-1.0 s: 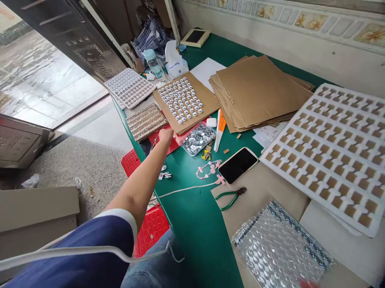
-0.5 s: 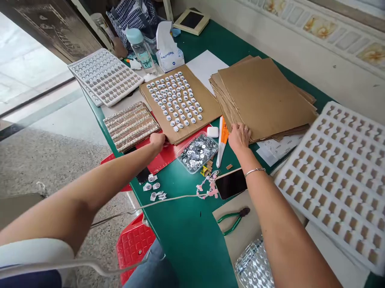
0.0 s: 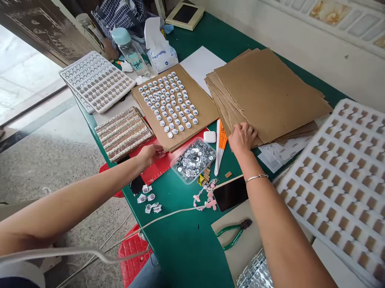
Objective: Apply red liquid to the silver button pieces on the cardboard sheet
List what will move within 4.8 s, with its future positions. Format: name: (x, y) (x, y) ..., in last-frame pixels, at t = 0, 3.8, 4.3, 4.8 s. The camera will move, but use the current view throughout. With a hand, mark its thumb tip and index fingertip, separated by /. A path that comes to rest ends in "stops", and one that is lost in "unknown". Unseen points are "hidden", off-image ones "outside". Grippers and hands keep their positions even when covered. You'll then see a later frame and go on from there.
cardboard sheet with rows of silver buttons: (173, 105) (190, 109) (284, 174) outside
left hand: (162, 140)/(164, 143) (133, 64)/(135, 69) unknown
right hand: (234, 132)/(235, 129) (237, 153)/(238, 149) outside unknown

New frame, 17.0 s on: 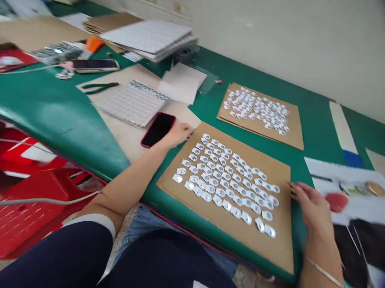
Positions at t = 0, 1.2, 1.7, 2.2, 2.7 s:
cardboard sheet with rows of silver buttons: (229, 186) (227, 177) (227, 170) (224, 170) (229, 177)
left hand: (194, 129)/(195, 133) (202, 135)/(204, 134) (200, 132)/(200, 130) (200, 133)/(201, 131) (200, 134)/(201, 134)
right hand: (296, 187)/(296, 184) (305, 187)/(303, 186) (300, 186)/(300, 184) (287, 228)/(288, 219) (263, 231)/(264, 223)

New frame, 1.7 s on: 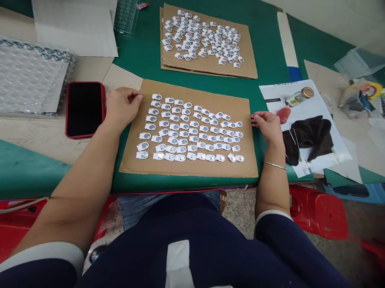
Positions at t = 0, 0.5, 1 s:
right hand: (253, 117)/(253, 115) (247, 153)/(246, 147) (231, 165)/(231, 159)

